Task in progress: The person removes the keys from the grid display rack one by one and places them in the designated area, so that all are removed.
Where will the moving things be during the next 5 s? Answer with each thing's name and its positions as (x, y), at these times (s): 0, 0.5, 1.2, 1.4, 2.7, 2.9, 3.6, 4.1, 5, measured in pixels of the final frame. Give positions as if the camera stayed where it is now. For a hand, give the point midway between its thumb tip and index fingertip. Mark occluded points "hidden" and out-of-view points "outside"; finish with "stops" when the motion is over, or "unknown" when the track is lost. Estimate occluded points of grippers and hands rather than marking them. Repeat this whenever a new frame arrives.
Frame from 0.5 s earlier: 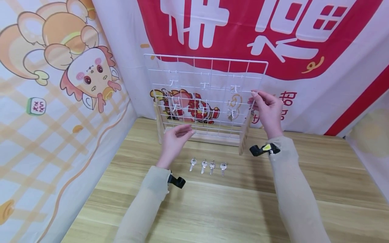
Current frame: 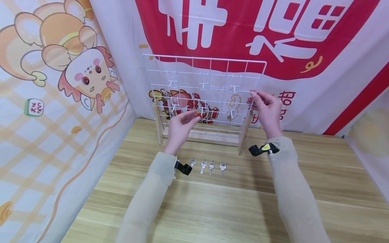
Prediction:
silver key: (201, 119) (201, 119) (201, 119) (201, 120) (191, 132) (190, 137) (182, 152) (180, 157) (180, 163)
left hand: (195, 115) (198, 113) (197, 114) (197, 115) (186, 126) (184, 130) (181, 143) (180, 149) (182, 156)

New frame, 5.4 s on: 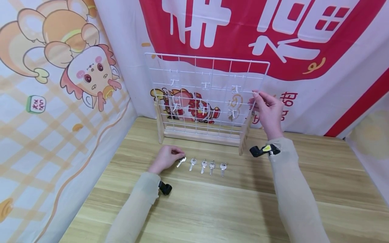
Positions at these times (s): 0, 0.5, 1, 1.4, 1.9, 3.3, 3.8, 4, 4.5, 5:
silver key: (233, 117) (233, 117) (233, 117) (233, 117) (233, 117) (233, 117) (234, 116) (233, 117) (230, 123) (219, 129)
left hand: (182, 154) (180, 153) (179, 152) (181, 145) (207, 128) (228, 115) (229, 116) (230, 115) (227, 118) (217, 122)

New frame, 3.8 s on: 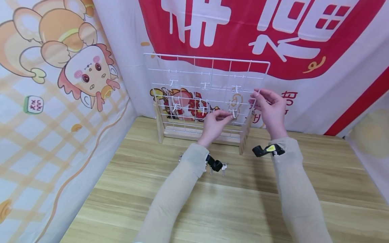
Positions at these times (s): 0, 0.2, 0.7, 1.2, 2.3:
silver key: (234, 116) (234, 117) (230, 122) (220, 129) (173, 154)
left hand: (229, 115) (230, 114) (227, 118) (217, 122) (171, 148)

